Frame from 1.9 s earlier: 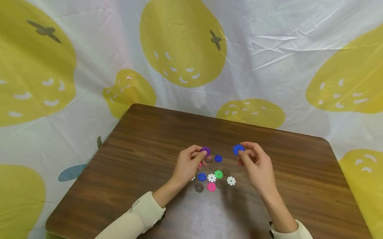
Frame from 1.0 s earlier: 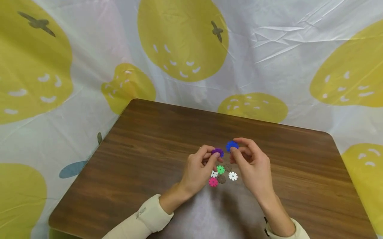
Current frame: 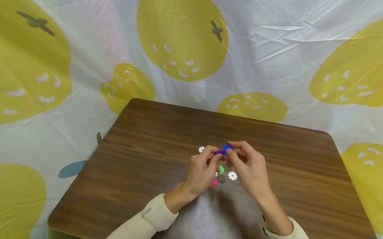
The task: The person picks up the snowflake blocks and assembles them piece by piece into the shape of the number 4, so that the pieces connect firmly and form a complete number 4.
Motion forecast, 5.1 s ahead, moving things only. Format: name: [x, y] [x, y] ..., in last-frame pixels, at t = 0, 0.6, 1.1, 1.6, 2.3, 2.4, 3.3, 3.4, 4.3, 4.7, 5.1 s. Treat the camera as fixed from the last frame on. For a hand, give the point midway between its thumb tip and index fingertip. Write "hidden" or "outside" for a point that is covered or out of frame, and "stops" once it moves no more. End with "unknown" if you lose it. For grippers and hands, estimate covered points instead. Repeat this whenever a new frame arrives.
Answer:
purple snowflake block: [219, 153] [211, 150] [209, 150] [209, 151] [209, 152] [208, 152] [212, 156] [213, 156] [217, 153] [212, 150] [210, 149]
blue snowflake block: [228, 149] [219, 147] [217, 147] [218, 148] [218, 149] [217, 149] [221, 154] [222, 154] [226, 152] [221, 149] [220, 148]
white snowflake block: [232, 175] [232, 175] [232, 175] [232, 175] [232, 175] [232, 172] [239, 150] [238, 150] [231, 147] [230, 145] [228, 145]
left hand: [222, 153] [214, 150] [212, 151] [212, 152] [212, 153] [212, 153] [217, 156] [217, 157] [221, 154] [217, 151] [215, 150]
right hand: [226, 146] [229, 146] [236, 160] [234, 172] [234, 172] [234, 168] [240, 149] [239, 148] [235, 147] [236, 141] [242, 145]

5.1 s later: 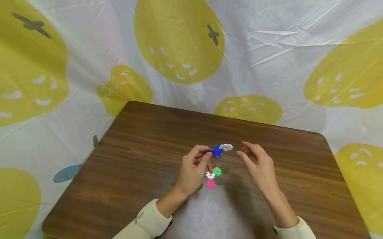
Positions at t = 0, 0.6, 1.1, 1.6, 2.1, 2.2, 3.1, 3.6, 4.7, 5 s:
dark blue snowflake block: [217, 155] hidden hidden hidden hidden [232, 141] [243, 138] [240, 141] [240, 141] [237, 142]
right hand: [239, 146] [231, 154] [221, 154] [219, 154] [231, 145] [234, 141] [242, 135] [239, 138] stops

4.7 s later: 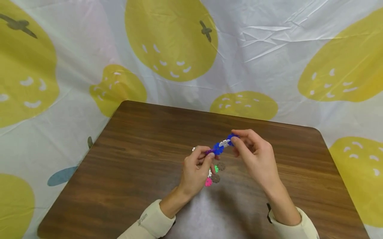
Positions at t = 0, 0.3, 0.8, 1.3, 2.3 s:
purple snowflake block: [209, 152] [206, 153] [198, 156] [194, 154] [192, 159]
blue snowflake block: [218, 149] [215, 149] [206, 152] [201, 150] [199, 155]
white snowflake block: [225, 143] [223, 143] [214, 147] [210, 145] [208, 150]
dark blue snowflake block: [233, 139] [230, 140] [221, 144] [219, 142] [216, 148]
right hand: [232, 136] [230, 137] [224, 138] [231, 139] [220, 164]

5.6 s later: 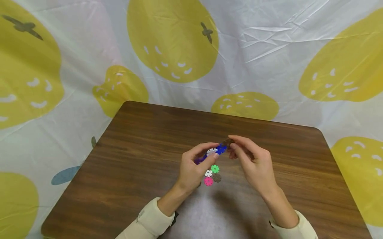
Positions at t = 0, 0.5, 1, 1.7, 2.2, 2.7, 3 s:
blue snowflake block: [204, 158] [202, 159] [200, 158] stops
white snowflake block: [212, 153] [210, 155] [208, 154] stops
dark blue snowflake block: [221, 149] [219, 151] [216, 150] stops
brown snowflake block: [227, 143] [225, 146] [223, 146] [222, 144] [219, 143] [218, 143] [221, 145]
right hand: [230, 142] [229, 146] [232, 142] [210, 150] unknown

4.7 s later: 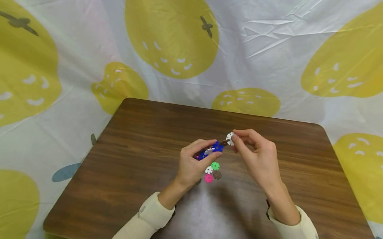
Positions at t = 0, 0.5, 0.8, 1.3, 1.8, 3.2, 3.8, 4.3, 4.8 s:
dark blue snowflake block: [218, 147] [215, 145] [210, 144] [210, 145] [211, 145] [212, 146] [213, 148] stops
brown snowflake block: [224, 143] [221, 141] [217, 139] [217, 139] [218, 140] [218, 140] [220, 143] stops
white snowflake block: [231, 139] [229, 137] [224, 134] [224, 135] [226, 136] [226, 137] [228, 139] [230, 140] [230, 142]
green snowflake block: [215, 166] [215, 166] [215, 166] [215, 166] [215, 166] [233, 145] [243, 136] [242, 136] [239, 137]
right hand: [232, 135] [233, 131] [238, 134] [228, 152] [219, 162] [233, 143] [245, 134] [242, 134] [241, 136]

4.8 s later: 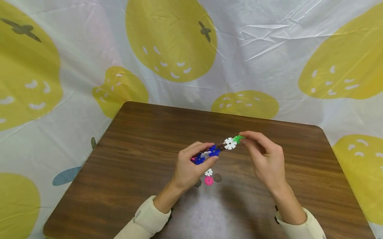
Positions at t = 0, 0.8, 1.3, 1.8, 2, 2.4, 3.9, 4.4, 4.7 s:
purple snowflake block: hidden hidden hidden hidden hidden hidden [179, 135] [167, 134] [165, 139]
blue snowflake block: [199, 159] [198, 159] [198, 160] [198, 161] [198, 160] [198, 157] [188, 138] [176, 137] [175, 142]
white snowflake block: [205, 155] [205, 154] [205, 155] [205, 156] [205, 155] [205, 152] [197, 138] [186, 138] [185, 142]
dark blue snowflake block: [214, 151] [213, 151] [213, 151] [213, 151] [212, 151] [214, 149] [205, 142] [193, 141] [191, 146]
brown snowflake block: [221, 147] [220, 147] [220, 146] [220, 147] [219, 146] [221, 145] [212, 144] [200, 143] [199, 148]
white snowflake block: [230, 143] [229, 143] [228, 142] [227, 142] [227, 141] [230, 142] [218, 147] [205, 147] [204, 151]
green snowflake block: [238, 139] [237, 138] [235, 137] [233, 136] [231, 135] [237, 137] [225, 149] [212, 148] [211, 152]
left hand: [217, 150] [217, 150] [216, 150] [216, 150] [215, 150] [216, 149] [217, 152] [207, 151] [205, 154]
right hand: [240, 138] [238, 136] [238, 134] [238, 134] [236, 133] [239, 135] [228, 150] [230, 146] [229, 144]

